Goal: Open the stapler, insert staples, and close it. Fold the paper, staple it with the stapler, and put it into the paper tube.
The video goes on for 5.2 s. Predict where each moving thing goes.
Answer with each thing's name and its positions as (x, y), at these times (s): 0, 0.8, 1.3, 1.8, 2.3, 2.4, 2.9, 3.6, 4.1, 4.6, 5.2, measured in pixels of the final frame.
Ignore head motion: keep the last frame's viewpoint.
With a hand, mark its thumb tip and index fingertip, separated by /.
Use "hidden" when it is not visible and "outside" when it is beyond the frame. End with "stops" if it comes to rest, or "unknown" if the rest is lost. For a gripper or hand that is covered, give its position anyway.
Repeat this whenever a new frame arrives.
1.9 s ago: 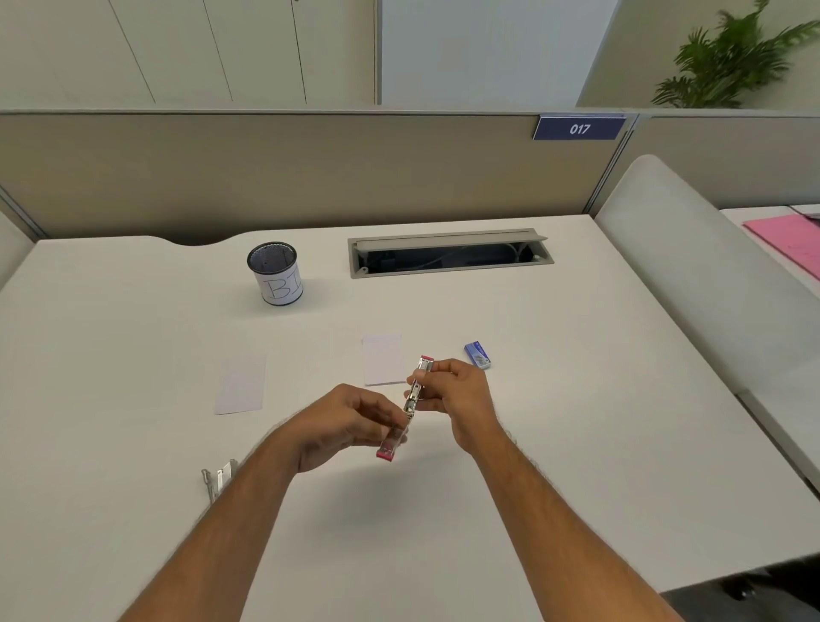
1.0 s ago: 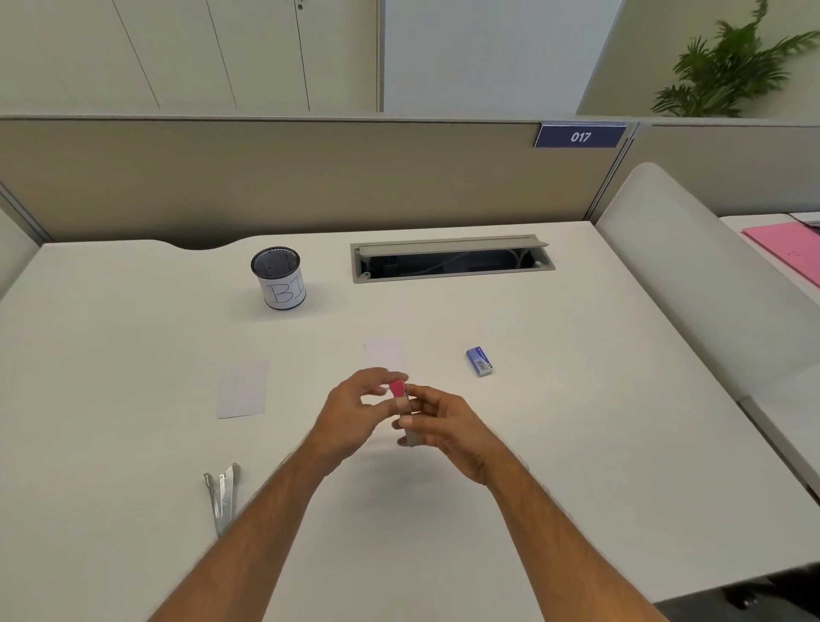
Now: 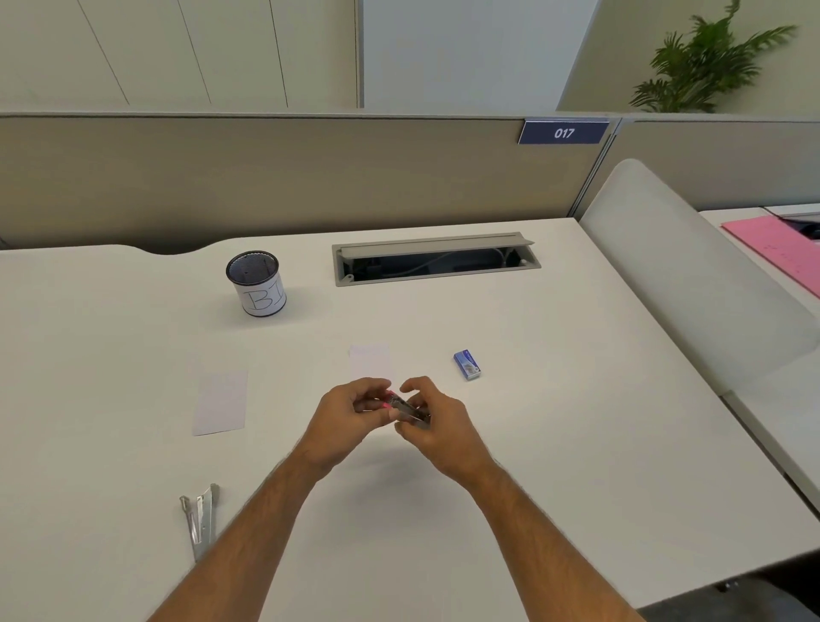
pink-tipped metal stapler: (406, 409) (425, 389) (426, 394) (440, 386) (400, 431) (395, 435) (386, 448) (398, 462) stops
small white paper slip: (369, 364) (371, 371) (373, 371) (378, 373) (365, 377) (365, 376) (368, 373) (376, 362) (372, 357) (385, 350) (392, 373)
left hand: (394, 413)/(390, 387) (358, 379)/(346, 366) (370, 363)/(357, 361) (370, 379)/(365, 363) (356, 377)/(337, 353) (355, 375)/(332, 351) (359, 374)/(345, 366) (369, 369)/(364, 348) (364, 354)/(364, 347) (370, 348)/(357, 333) (378, 379)/(374, 368)
right hand: (395, 420)/(398, 395) (422, 394)/(418, 392) (421, 402)/(417, 399) (432, 397)/(430, 390) (415, 446)/(400, 425) (414, 456)/(401, 420) (394, 461)/(390, 435) (406, 354)/(395, 380) (391, 368)/(381, 372) (404, 373)/(403, 356) (417, 379)/(407, 362)

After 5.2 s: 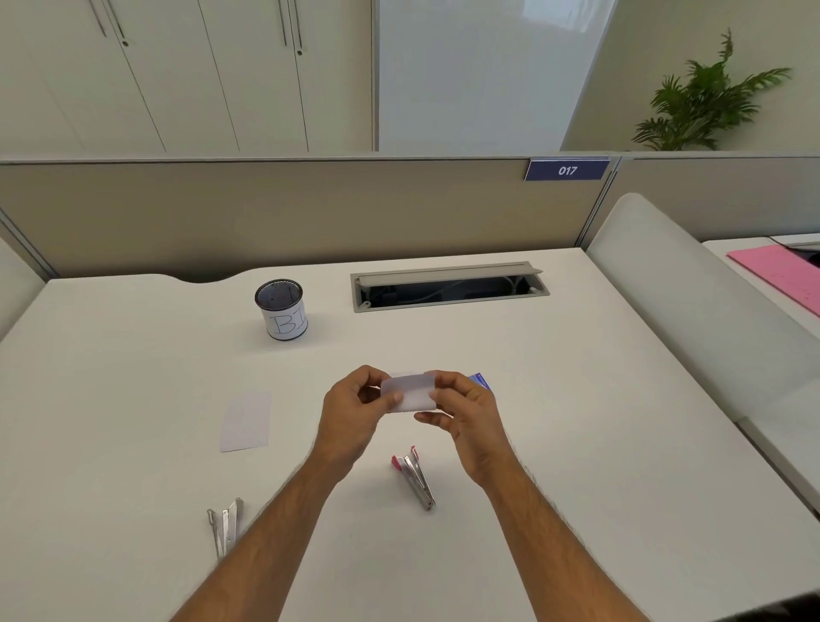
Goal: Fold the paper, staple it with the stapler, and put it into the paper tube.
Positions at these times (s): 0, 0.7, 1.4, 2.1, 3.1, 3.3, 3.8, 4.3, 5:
pink-tipped metal stapler: (416, 477) (416, 477) (416, 477) (406, 463) (422, 424) (416, 424) (410, 418) (414, 420) (421, 416)
small white paper slip: (410, 391) (403, 386) (404, 391) (370, 394) (385, 398) (390, 398) (397, 401) (402, 406) (395, 398)
left hand: (397, 397)/(393, 386) (402, 397)/(398, 392) (386, 391)/(383, 398) (356, 394)/(356, 397) (368, 396)/(368, 396) (375, 395)/(376, 397) (381, 399)/(384, 401) (405, 399)/(406, 414) (377, 404)/(381, 404)
right hand: (433, 397)/(423, 381) (414, 397)/(430, 372) (433, 394)/(430, 375) (392, 471)/(420, 453) (415, 409)/(408, 407) (408, 411)/(399, 411) (404, 409)/(402, 426) (406, 409)/(407, 427) (418, 404)/(407, 413)

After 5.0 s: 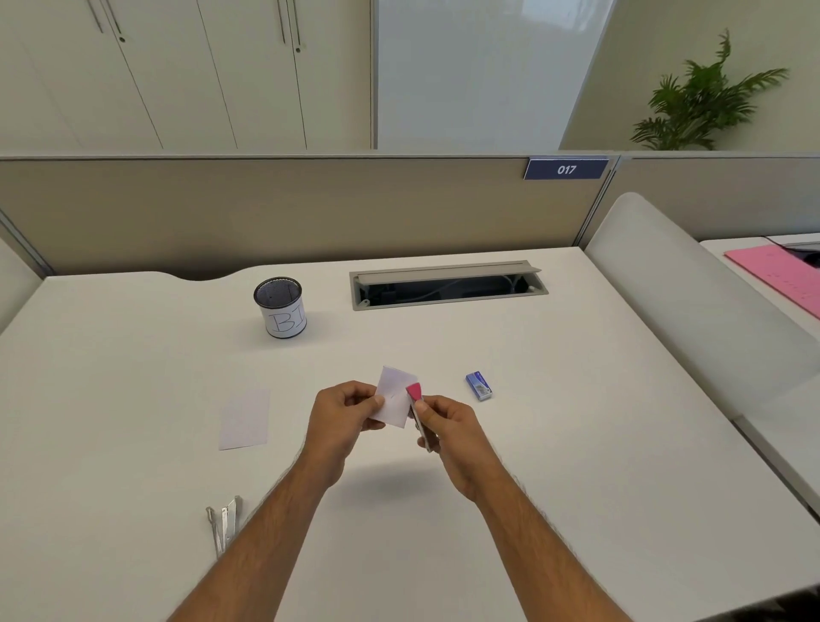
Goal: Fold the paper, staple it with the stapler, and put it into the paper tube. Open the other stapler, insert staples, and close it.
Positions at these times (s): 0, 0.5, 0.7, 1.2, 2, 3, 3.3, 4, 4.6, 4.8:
pink-tipped metal stapler: (420, 414) (419, 456) (413, 466) (412, 472) (422, 482) stops
small white paper slip: (395, 396) (380, 387) (381, 384) (379, 388) (383, 381) (288, 288) (269, 282) (263, 296) hidden hidden
left hand: (377, 401)/(381, 402) (365, 394)/(367, 395) (365, 392)/(368, 393) (363, 397)/(366, 397) (368, 389)/(370, 390) (258, 326)/(265, 324) (258, 305)/(265, 303) (238, 320)/(245, 318) (235, 387)/(244, 380) (221, 406)/(230, 401)
right hand: (418, 402)/(407, 410) (416, 454)/(428, 466) (413, 467)/(423, 473) (409, 467)/(421, 475) (396, 399)/(405, 383) (316, 294)/(304, 292) (296, 291)/(285, 285) (283, 306)/(287, 312) (297, 402)/(294, 401) (284, 430)/(282, 428)

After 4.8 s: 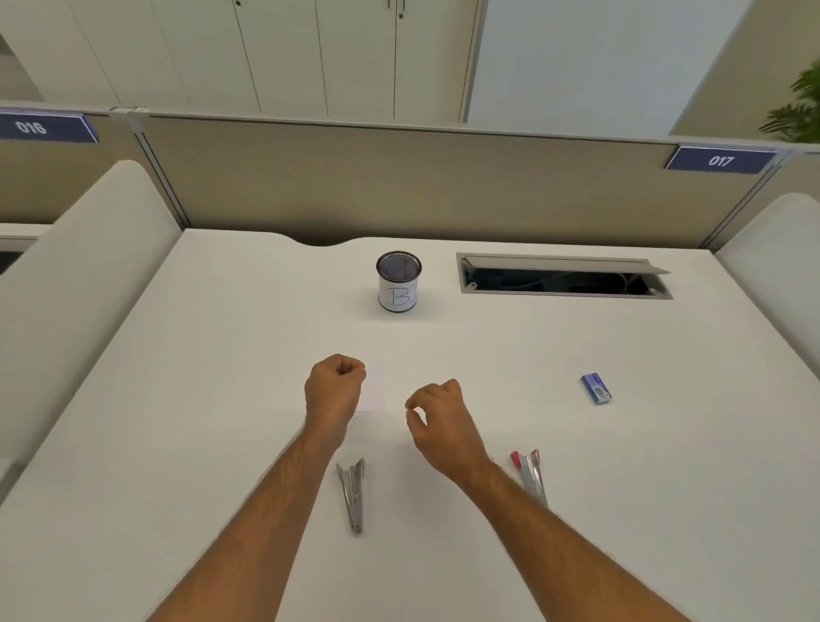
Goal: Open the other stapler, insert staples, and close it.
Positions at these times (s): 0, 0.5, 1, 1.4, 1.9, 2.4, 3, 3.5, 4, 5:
silver metal stapler: (354, 496) (357, 494) (361, 483) (366, 486) (369, 473) (371, 470) (361, 458) (355, 457) (355, 469) (362, 480)
left hand: (356, 372)/(365, 369) (328, 422)/(337, 420) (339, 478)/(337, 479) (341, 464)/(350, 465) (354, 466)/(361, 466) (344, 454)/(349, 458) (341, 431)/(346, 438) (360, 446)/(367, 434) (365, 446)/(370, 430) (373, 428)/(384, 445)
right hand: (414, 405)/(409, 403) (346, 474)/(362, 450) (342, 484)/(362, 470) (353, 484)/(368, 455) (363, 471)/(364, 463) (368, 453)/(372, 447) (361, 454)/(374, 448) (344, 499)/(335, 491) (385, 449)/(381, 437) (378, 422)/(372, 415)

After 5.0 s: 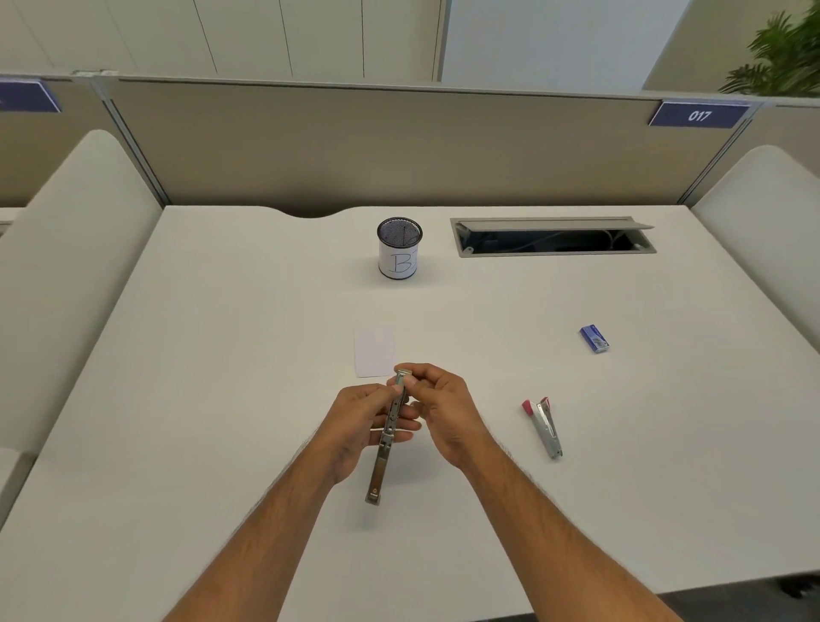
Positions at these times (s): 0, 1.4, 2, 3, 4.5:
silver metal stapler: (388, 436) (395, 423) (400, 420) (412, 380) (391, 444)
left hand: (400, 384)/(411, 399) (397, 401)/(403, 399) (398, 398)/(421, 398) (394, 386)/(407, 377) (395, 430)/(396, 421)
right hand: (403, 378)/(396, 372) (424, 364)/(416, 360) (421, 360)/(413, 353) (419, 384)/(407, 381) (395, 391)/(408, 410)

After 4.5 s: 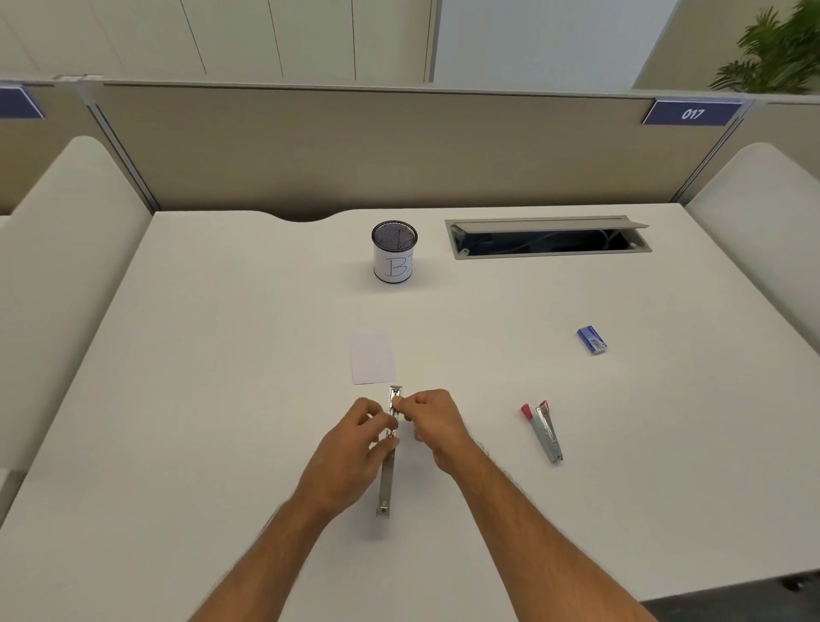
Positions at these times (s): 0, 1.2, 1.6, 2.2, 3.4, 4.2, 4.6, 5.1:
small blue staple box: (592, 340) (592, 340) (592, 340) (592, 340) (592, 340) (593, 335) (586, 329) (509, 339)
left hand: (393, 439)/(395, 430) (384, 448)/(382, 444) (388, 361)/(389, 366) (377, 259)/(376, 266) (463, 295)/(462, 303) (569, 324)/(559, 331) (563, 324)/(554, 341) (504, 333)/(487, 327)
right hand: (392, 398)/(407, 419) (415, 366)/(414, 371) (426, 352)/(417, 346) (413, 252)/(411, 252) (508, 308)/(502, 305) (590, 344)/(604, 343) (587, 339)/(590, 338) (511, 348)/(513, 345)

